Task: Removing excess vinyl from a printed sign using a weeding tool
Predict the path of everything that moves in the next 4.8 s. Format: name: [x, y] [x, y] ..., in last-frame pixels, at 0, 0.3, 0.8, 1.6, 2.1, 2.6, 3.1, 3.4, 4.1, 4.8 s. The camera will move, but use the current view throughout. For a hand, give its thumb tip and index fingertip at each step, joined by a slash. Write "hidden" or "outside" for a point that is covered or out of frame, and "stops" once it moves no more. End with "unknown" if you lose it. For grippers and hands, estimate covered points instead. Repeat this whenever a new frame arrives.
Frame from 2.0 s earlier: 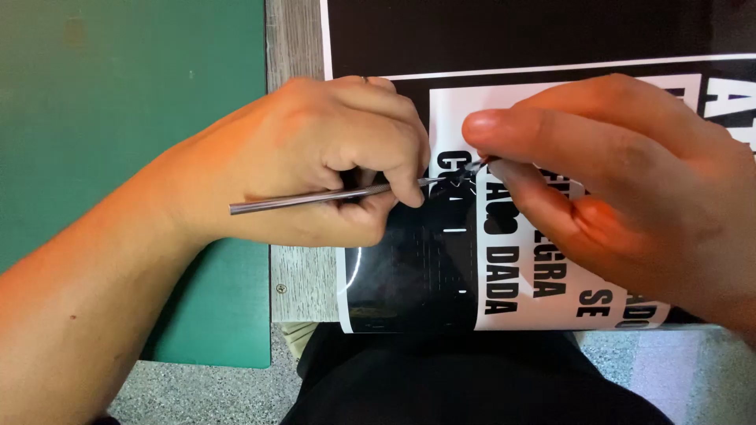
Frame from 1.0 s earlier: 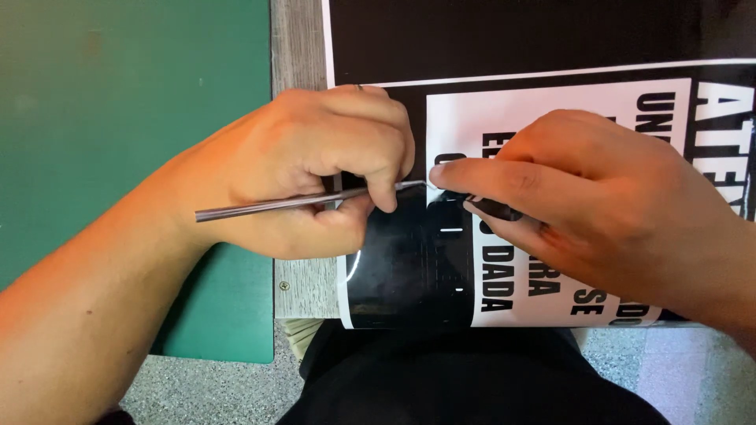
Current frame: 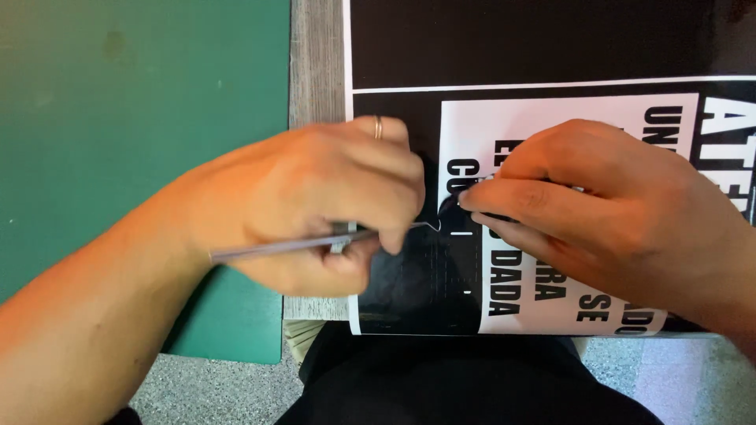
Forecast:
metal weeding hook tool: [328, 241] [347, 244] [352, 242] [348, 242] [347, 245] [346, 246] [340, 251] [319, 229] [330, 243] [331, 245]
crumpled black vinyl scrap: [475, 205] [481, 206] [484, 183] [485, 188] [499, 199] [476, 210] [478, 217] [471, 197] [463, 192] [444, 216]
left hand: [369, 243]/[379, 260] [375, 217]/[368, 239] [376, 211]/[376, 238] [376, 215]/[391, 248] [372, 226]/[381, 255] [368, 222]/[377, 252] [364, 231]/[381, 262] [356, 230]/[378, 250] [356, 231]/[374, 252] [346, 227]/[368, 250]
right hand: [490, 211]/[478, 194] [489, 199]/[464, 183] [502, 187]/[481, 199] [508, 199]/[490, 202] [516, 200]/[521, 229] [495, 214]/[485, 205] [500, 217]/[477, 195] [493, 200]/[475, 216] [489, 176]/[489, 208] [484, 171]/[473, 204]

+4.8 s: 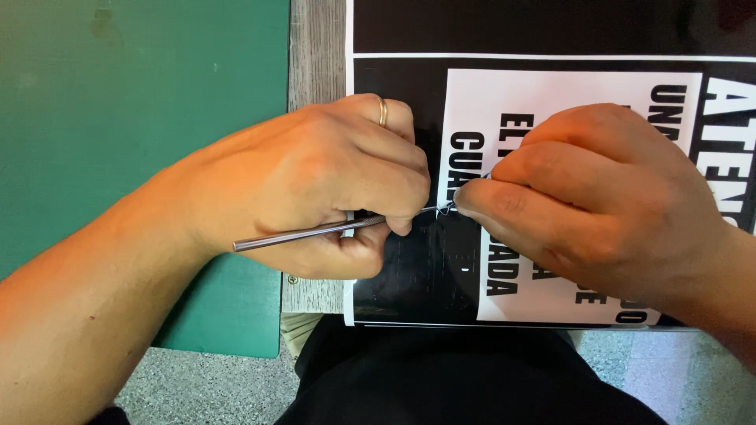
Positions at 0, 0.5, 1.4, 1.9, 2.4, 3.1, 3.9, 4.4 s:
metal weeding hook tool: [343, 227] [341, 230] [340, 232] [348, 202] [351, 206] [351, 205] [361, 248] [367, 241]
crumpled black vinyl scrap: [454, 204] [451, 204] [482, 191] [466, 197] [463, 206] [489, 207] [476, 200] [473, 198]
left hand: [358, 209]/[380, 232] [365, 219]/[379, 242] [369, 235]/[377, 249] [394, 197]/[396, 215] [384, 196]/[395, 219] [387, 197]/[398, 216] [406, 217]/[413, 247] [402, 211]/[412, 239]
right hand: [496, 160]/[484, 193] [475, 174]/[479, 195] [503, 213]/[492, 207] [484, 170]/[492, 191] [477, 177]/[496, 189] [515, 220]/[479, 228] [523, 178]/[498, 201] [522, 179]/[503, 212]

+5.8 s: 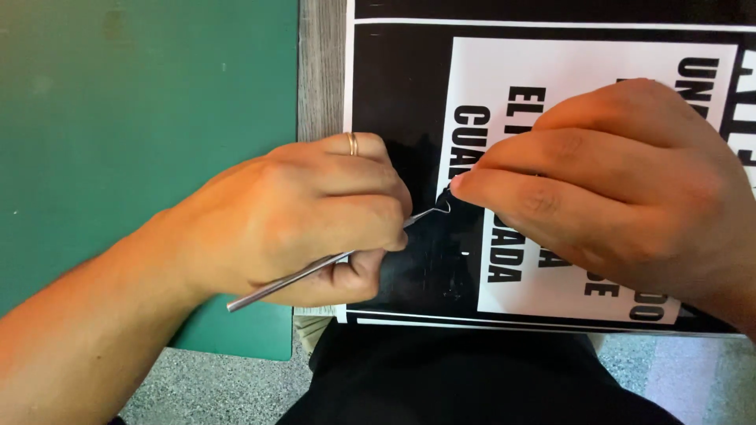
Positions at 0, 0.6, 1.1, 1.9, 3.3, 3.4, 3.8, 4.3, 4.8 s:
metal weeding hook tool: [338, 256] [337, 264] [338, 261] [315, 252] [334, 227] [336, 228] [334, 234] [339, 232] [351, 231]
crumpled black vinyl scrap: [451, 196] [454, 192] [460, 199] [494, 185] [491, 200] [495, 203] [528, 179] [495, 215] [491, 214]
left hand: [372, 215]/[372, 247] [364, 215]/[351, 251] [365, 214]/[347, 248] [364, 248]/[370, 257] [389, 214]/[395, 224] [380, 212]/[390, 230] [376, 213]/[383, 237] [370, 213]/[399, 225] [400, 210]/[412, 227]
right hand: [495, 166]/[467, 180] [521, 136]/[466, 176] [516, 179]/[474, 196] [532, 162]/[465, 198] [513, 210]/[505, 223] [523, 230]/[499, 220] [514, 178]/[485, 194] [522, 179]/[489, 177] [497, 185]/[509, 191]

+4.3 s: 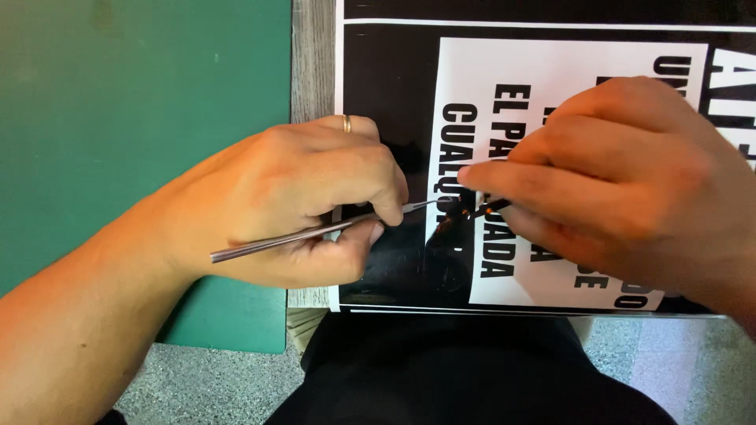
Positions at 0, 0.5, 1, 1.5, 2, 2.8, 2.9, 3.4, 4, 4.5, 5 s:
metal weeding hook tool: [331, 228] [342, 226] [367, 232] [336, 225] [341, 208] [356, 210] [354, 209] [358, 212] [355, 209] [353, 205] [336, 194]
crumpled black vinyl scrap: [482, 209] [479, 208] [478, 199] [467, 227] [480, 204] [468, 208] [469, 208] [470, 209] [469, 213] [469, 210] [465, 218]
left hand: [361, 209]/[389, 219] [390, 205]/[402, 221] [415, 235]/[429, 229] [387, 208]/[396, 216] [381, 202]/[399, 209] [394, 211]/[417, 218] [394, 212]/[417, 219] [398, 215]/[418, 219] [402, 215]/[414, 221] [405, 203]/[419, 213] [387, 191]/[396, 217]
right hand: [508, 174]/[476, 172] [483, 180]/[495, 185] [497, 152]/[465, 153] [508, 192]/[469, 202] [507, 164]/[496, 173] [507, 177]/[487, 189] [511, 172]/[493, 191] [508, 170]/[491, 192] [527, 186]/[502, 206] [502, 174]/[496, 194] [499, 192]/[484, 201]

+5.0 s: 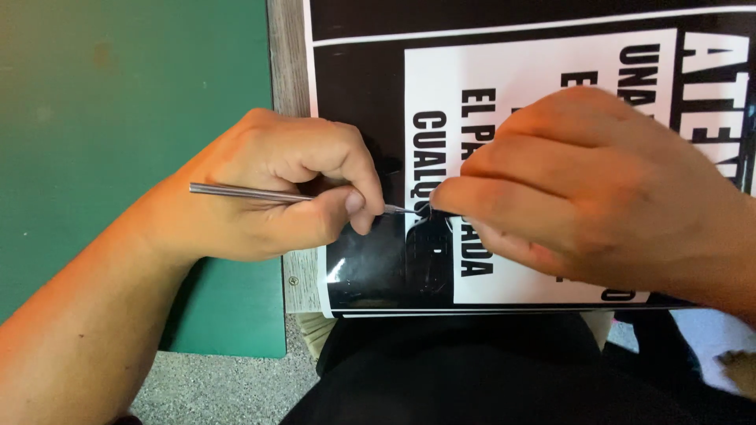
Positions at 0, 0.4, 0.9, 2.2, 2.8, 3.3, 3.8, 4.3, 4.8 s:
metal weeding hook tool: [307, 199] [299, 203] [305, 266] [309, 274] [307, 273] [310, 277] [305, 290] [303, 282] [299, 288]
crumpled black vinyl scrap: [439, 215] [440, 223] [492, 163] [444, 212] [444, 217] [446, 229] [458, 220] [471, 212] [476, 195]
left hand: [355, 194]/[367, 218] [352, 194]/[360, 221] [331, 254]/[350, 264] [326, 253]/[352, 273] [324, 250]/[352, 273] [325, 254]/[348, 275] [331, 278]/[338, 295] [327, 275]/[333, 293] [328, 275]/[330, 293]
right hand: [472, 187]/[454, 198] [461, 205]/[452, 207] [444, 168]/[454, 189] [455, 195]/[472, 218] [450, 226]/[465, 216] [474, 235]/[478, 222] [466, 241]/[424, 236] [449, 227]/[440, 231] [437, 218]/[429, 216]

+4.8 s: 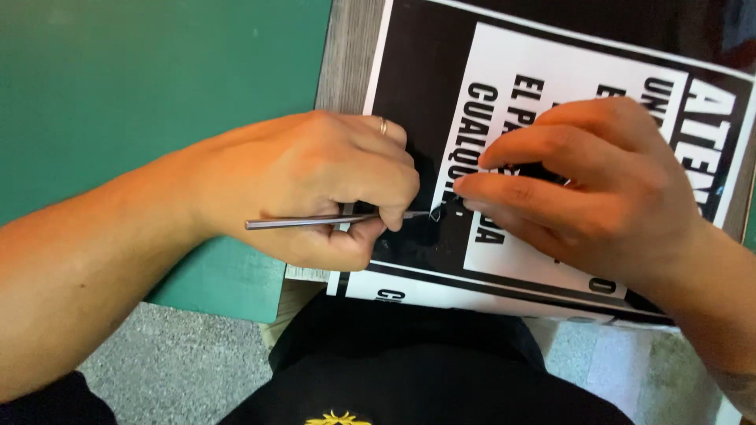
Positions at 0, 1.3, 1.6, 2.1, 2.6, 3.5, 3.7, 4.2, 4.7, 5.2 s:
metal weeding hook tool: [345, 220] [348, 217] [348, 220] [352, 223] [350, 188] [366, 191] [367, 199] [373, 208] [373, 187] [377, 174]
crumpled black vinyl scrap: [520, 174] [533, 157] [537, 164] [530, 163] [515, 192] [509, 191] [505, 191] [507, 232] [508, 268] hidden
left hand: [375, 214]/[378, 230] [372, 194]/[376, 221] [375, 199]/[379, 225] [387, 210]/[390, 229] [384, 185]/[398, 207] [397, 188]/[410, 207] [395, 192]/[416, 210] [399, 196]/[411, 216] [412, 192]/[431, 195] [412, 174]/[425, 179]
right hand: [477, 189]/[468, 186] [471, 171]/[478, 182] [472, 171]/[470, 178] [465, 187]/[478, 183] [498, 194]/[491, 209] [509, 180]/[520, 211] [495, 188]/[521, 206] [516, 258]/[534, 243] [501, 359]/[525, 314] outside

